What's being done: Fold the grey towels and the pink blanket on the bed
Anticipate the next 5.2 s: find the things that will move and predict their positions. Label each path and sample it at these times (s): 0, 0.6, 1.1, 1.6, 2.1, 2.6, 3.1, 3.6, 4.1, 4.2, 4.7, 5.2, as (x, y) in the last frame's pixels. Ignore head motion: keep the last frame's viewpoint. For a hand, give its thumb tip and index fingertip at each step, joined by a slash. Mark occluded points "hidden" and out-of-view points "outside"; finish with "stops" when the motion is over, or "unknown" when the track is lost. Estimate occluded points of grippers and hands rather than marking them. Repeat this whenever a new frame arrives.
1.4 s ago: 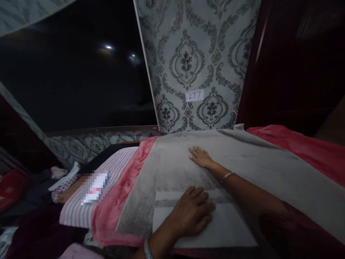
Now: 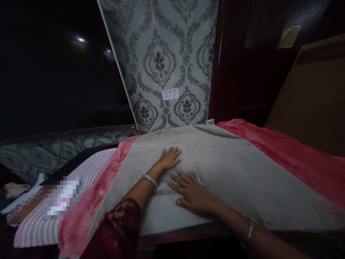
left hand: (180, 160)/(181, 152) (162, 152)/(163, 146) (163, 155)/(164, 151) (153, 160)/(152, 152) (160, 169)/(155, 160) (155, 188)/(148, 175) (153, 187)/(148, 174) (165, 227)/(164, 196) (160, 217)/(162, 194) (159, 216)/(162, 193) (154, 203)/(158, 187) (164, 175)/(166, 164)
right hand: (174, 201)/(168, 184) (173, 167)/(170, 158) (181, 154)/(181, 148) (159, 171)/(153, 162) (177, 150)/(177, 146) (148, 174)/(142, 167) (158, 154)/(157, 148) (142, 165)/(139, 160) (146, 166)/(144, 156) (156, 168)/(154, 158) (176, 166)/(174, 157) (175, 230)/(165, 199)

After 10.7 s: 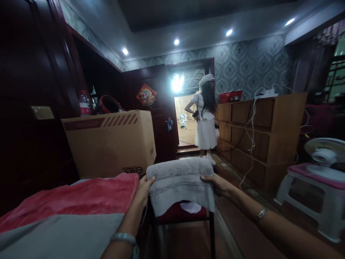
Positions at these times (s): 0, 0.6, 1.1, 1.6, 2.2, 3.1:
small grey towel with bands: (181, 181) (180, 180) (182, 182) (181, 182) (182, 180) (170, 193)
left hand: (158, 176)/(156, 173) (156, 173)/(155, 172) (149, 174)/(149, 172) (157, 176)/(155, 177) (173, 182)/(169, 161) outside
right hand: (202, 178)/(198, 174) (202, 170)/(202, 170) (210, 170)/(211, 171) (208, 169)/(210, 167) (195, 178)/(189, 159) (172, 219)/(160, 200)

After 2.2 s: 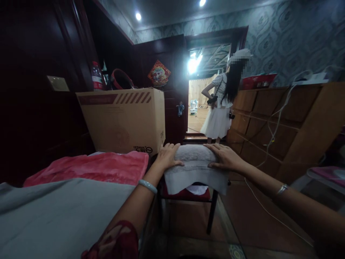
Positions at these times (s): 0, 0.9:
small grey towel with bands: (195, 164) (182, 174)
left hand: (183, 164)/(180, 144) outside/(68, 237)
right hand: (207, 164)/(202, 145) (181, 198)/(171, 180)

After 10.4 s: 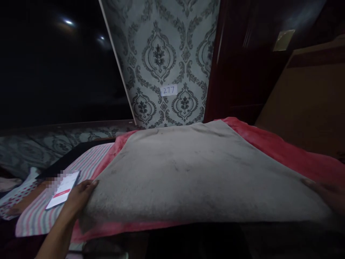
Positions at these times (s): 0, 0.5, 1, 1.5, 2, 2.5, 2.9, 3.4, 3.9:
large grey towel: (186, 169) (183, 170) (181, 164) (180, 158) (181, 157) (182, 161) stops
left hand: (99, 182)/(98, 187) (105, 184)/(104, 189) (123, 154)/(122, 155) (133, 136)/(131, 137) (131, 132)/(131, 133) (135, 136)/(132, 133) (165, 155)/(164, 147) (148, 157)/(148, 150) unknown

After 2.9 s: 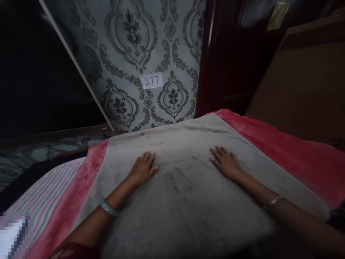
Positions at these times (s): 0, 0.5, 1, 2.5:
large grey towel: (181, 173) (181, 173) (181, 173) (171, 155)
left hand: (158, 166)/(155, 155) (135, 173)/(134, 162) unknown
right hand: (208, 159)/(208, 150) (226, 150)/(224, 143) (245, 150)/(245, 143) (221, 120)/(222, 121)

